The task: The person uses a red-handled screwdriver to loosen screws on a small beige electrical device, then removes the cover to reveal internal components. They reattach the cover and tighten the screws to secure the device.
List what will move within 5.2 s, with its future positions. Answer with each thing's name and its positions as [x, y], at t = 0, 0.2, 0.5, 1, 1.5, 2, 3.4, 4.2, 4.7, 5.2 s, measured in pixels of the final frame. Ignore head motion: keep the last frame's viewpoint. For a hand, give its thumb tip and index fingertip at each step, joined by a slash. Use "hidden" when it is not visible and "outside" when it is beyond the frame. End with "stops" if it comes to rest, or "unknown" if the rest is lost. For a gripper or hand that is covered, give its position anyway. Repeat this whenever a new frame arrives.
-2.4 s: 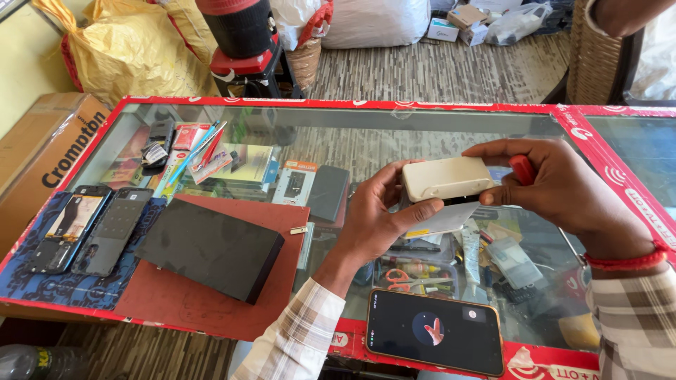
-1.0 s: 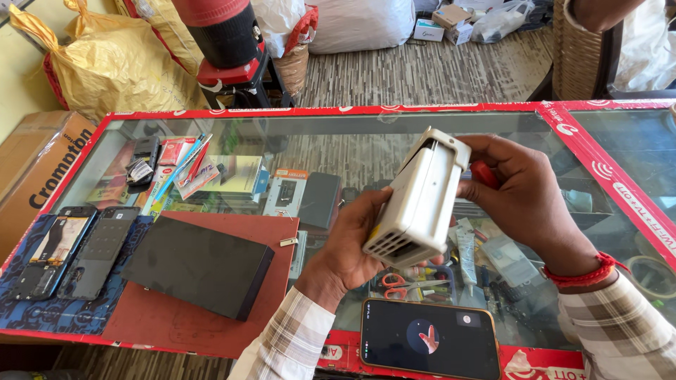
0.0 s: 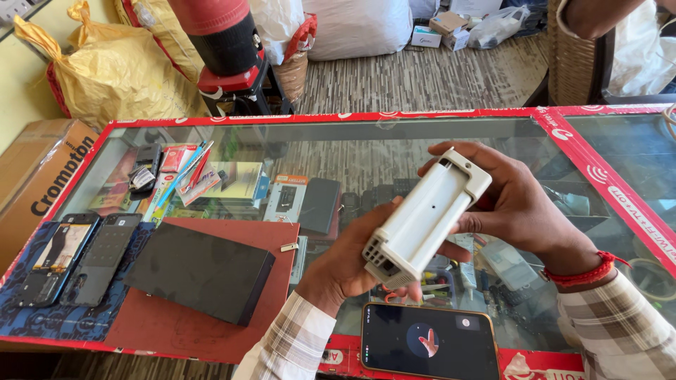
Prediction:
beige electrical device body: [420, 227] [426, 223] [416, 232] [413, 239] [413, 245] [413, 263] [420, 221] [423, 212] [415, 254] [415, 254]
beige plastic end cover: [465, 172] [465, 176] [456, 188] [435, 189] [443, 197] [460, 223] [462, 186] [584, 104] [523, 128] [467, 158]
red-handled screwdriver: [486, 201] [488, 197] [480, 192] [493, 192] [504, 199] [495, 211] [496, 186] [520, 177] [535, 171] [525, 240]
left hand: [392, 192]/[453, 211] [394, 191]/[430, 204] [414, 230]/[418, 189] [431, 229]/[406, 173] [433, 239]/[403, 167] [442, 262]/[415, 174] [455, 254]/[420, 169] [443, 257]/[413, 164] [447, 239]/[400, 151] [453, 224]/[469, 206]
right hand: [450, 225]/[434, 149] [446, 222]/[436, 152] [449, 215]/[437, 148] [448, 210]/[446, 165] [462, 215]/[449, 185] [486, 262]/[444, 196] [477, 223]/[460, 143] [604, 115]/[569, 76] [594, 107]/[494, 120] [488, 166]/[456, 152]

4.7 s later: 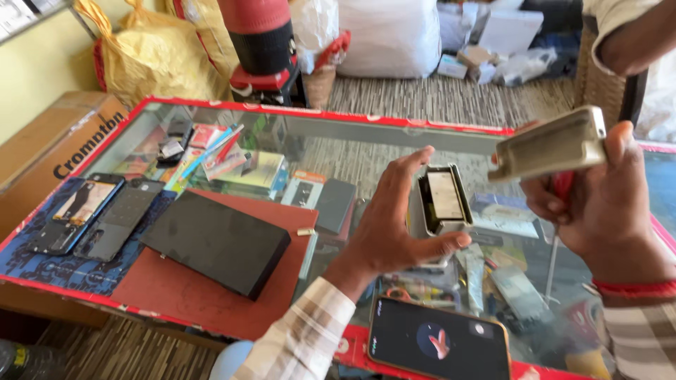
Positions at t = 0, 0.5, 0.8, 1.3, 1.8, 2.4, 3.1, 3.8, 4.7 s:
beige electrical device body: [441, 209] [441, 209] [441, 209] [441, 209] [441, 209] [441, 209] [434, 224] stops
beige plastic end cover: [551, 145] [494, 164] [474, 156] [470, 165] [455, 170] [455, 179] [459, 184] stops
red-handled screwdriver: [560, 188] [543, 255] [548, 180] [532, 178] [514, 174] [515, 179] stops
left hand: [463, 245]/[426, 153] [473, 227]/[495, 206] [472, 217]/[446, 152] [437, 211]/[438, 148] [414, 145]/[417, 110] [431, 127]/[423, 91] [451, 247]/[441, 151] [448, 248]/[440, 155] [449, 252]/[442, 158]
right hand: [628, 127]/[522, 136] [514, 175]/[480, 163] [509, 177]/[507, 142] [498, 188]/[484, 132] [480, 185]/[470, 143] [476, 197]/[465, 147] [486, 197]/[472, 149] [476, 201]/[468, 152] [480, 205]/[468, 154]

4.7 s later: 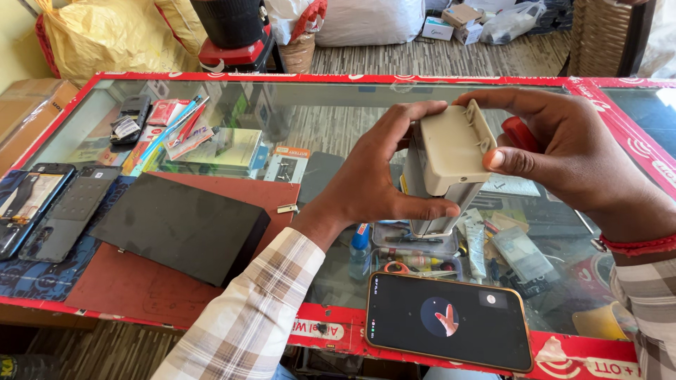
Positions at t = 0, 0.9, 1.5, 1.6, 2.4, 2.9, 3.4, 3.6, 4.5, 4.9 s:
beige electrical device body: [435, 192] [437, 192] [439, 193] [438, 194] [441, 192] [438, 189] [438, 187] [436, 188] [442, 166] [445, 167]
beige plastic end cover: [458, 145] [459, 144] [460, 146] [459, 145] [465, 140] [459, 138] [460, 141] [461, 140] [455, 103] [458, 108]
red-handled screwdriver: [521, 134] [523, 132] [530, 133] [529, 132] [540, 127] [531, 134] [530, 137] [531, 137] [519, 171] [522, 175]
left hand: [452, 219]/[438, 113] [456, 216]/[439, 113] [452, 220]/[440, 107] [452, 222]/[442, 111] [457, 214]/[456, 142] [454, 210]/[445, 139] [449, 205]/[447, 130] [450, 207]/[446, 133] [448, 170]/[432, 86] [452, 178]/[433, 90]
right hand: [484, 162]/[467, 107] [490, 163]/[471, 104] [482, 168]/[467, 110] [486, 171]/[469, 111] [492, 162]/[478, 100] [481, 168]/[475, 106] [479, 183]/[470, 110] [484, 190]/[474, 112] [470, 241]/[504, 61] [470, 222]/[504, 69]

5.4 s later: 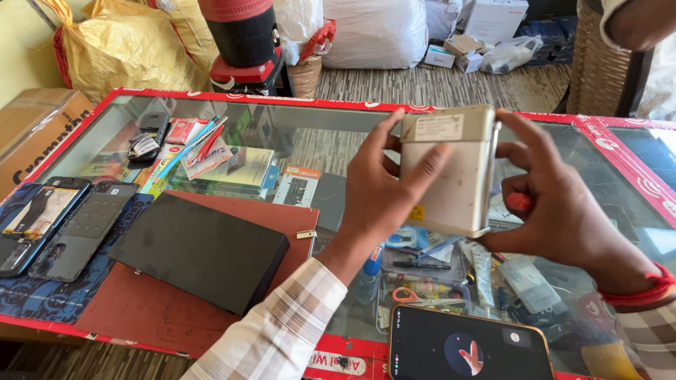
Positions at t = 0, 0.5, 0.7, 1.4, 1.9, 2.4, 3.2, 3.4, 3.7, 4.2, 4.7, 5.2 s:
beige electrical device body: [448, 185] [434, 189] [444, 201] [447, 197] [486, 172] [489, 203] [487, 206] [488, 207] [488, 207] [481, 209] [482, 214] [484, 221]
beige plastic end cover: [449, 126] [432, 129] [448, 142] [451, 139] [500, 105] [499, 133] [497, 138] [498, 138] [497, 138] [490, 139] [494, 144] [501, 154]
red-handled screwdriver: [519, 203] [535, 193] [524, 202] [525, 201] [547, 185] [538, 193] [526, 204] [527, 205] [527, 205] [525, 198] [534, 199] [540, 195]
left hand: [447, 157]/[409, 115] [449, 163]/[419, 128] [463, 178]/[433, 132] [464, 174]/[427, 119] [460, 237]/[428, 98] [491, 276]/[459, 120] [491, 276]/[463, 126] [494, 273]/[466, 129] [491, 274]/[467, 130] [485, 278]/[458, 129] [485, 278]/[462, 134] [486, 279]/[469, 142]
right hand: [484, 241]/[503, 108] [477, 256]/[505, 108] [470, 263]/[490, 114] [479, 245]/[496, 120] [506, 236]/[538, 99] [476, 233]/[497, 132] [479, 230]/[495, 127] [479, 229]/[495, 125] [477, 227]/[496, 129] [479, 237]/[502, 108] [486, 233]/[506, 133] [481, 227]/[514, 133]

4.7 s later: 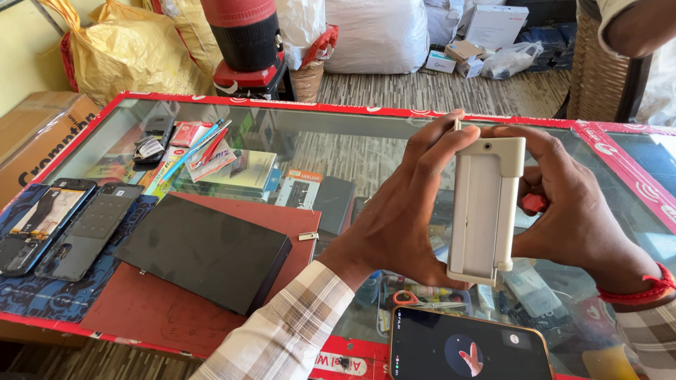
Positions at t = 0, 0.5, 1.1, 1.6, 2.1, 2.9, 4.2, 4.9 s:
beige electrical device body: [482, 216] [484, 224] [448, 160] [436, 151] [469, 174] [454, 173] [444, 197] [452, 200]
beige plastic end cover: [493, 148] [501, 157] [445, 98] [435, 96] [481, 108] [466, 129] [457, 159] [470, 157]
red-handled screwdriver: [533, 203] [539, 199] [565, 192] [567, 190] [544, 199] [506, 205] [562, 198] [563, 202]
left hand: [485, 280]/[462, 137] [486, 281]/[468, 146] [449, 213]/[397, 98] [406, 186]/[386, 98] [425, 251]/[413, 101] [483, 215]/[425, 101] [450, 226]/[440, 149] [314, 156]/[314, 159]
right hand: [487, 236]/[506, 137] [481, 230]/[513, 137] [539, 257]/[541, 100] [542, 227]/[537, 97] [505, 259]/[521, 105] [472, 221]/[501, 132] [534, 160]/[520, 152] [532, 165]/[523, 154]

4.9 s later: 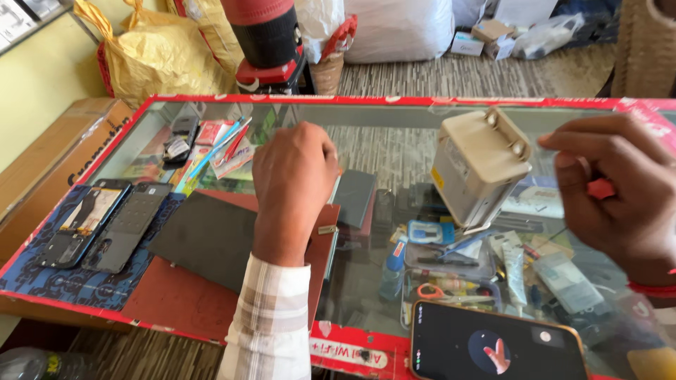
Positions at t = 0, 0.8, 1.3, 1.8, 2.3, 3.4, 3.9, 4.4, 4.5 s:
red-handled screwdriver: [601, 189] [650, 137] [597, 217] [604, 248] [582, 195] [575, 178] [566, 157] [660, 127] [648, 153]
small metal screw: hidden hidden hidden [526, 197] [515, 179] [508, 173] hidden hidden hidden
left hand: [332, 149]/[332, 152] [321, 163]/[321, 162] [452, 162]/[451, 134] [508, 194]/[515, 164] [505, 195]/[507, 150] [499, 190]/[504, 153] [500, 190]/[493, 159] [483, 187]/[474, 170] [484, 187]/[474, 168]
right hand: [564, 150]/[554, 139] [623, 119]/[611, 113] [533, 185]/[558, 178] [520, 199]/[545, 187] [524, 191]/[534, 180] [519, 180]/[532, 168] [508, 180]/[534, 170] [641, 137]/[623, 98] outside

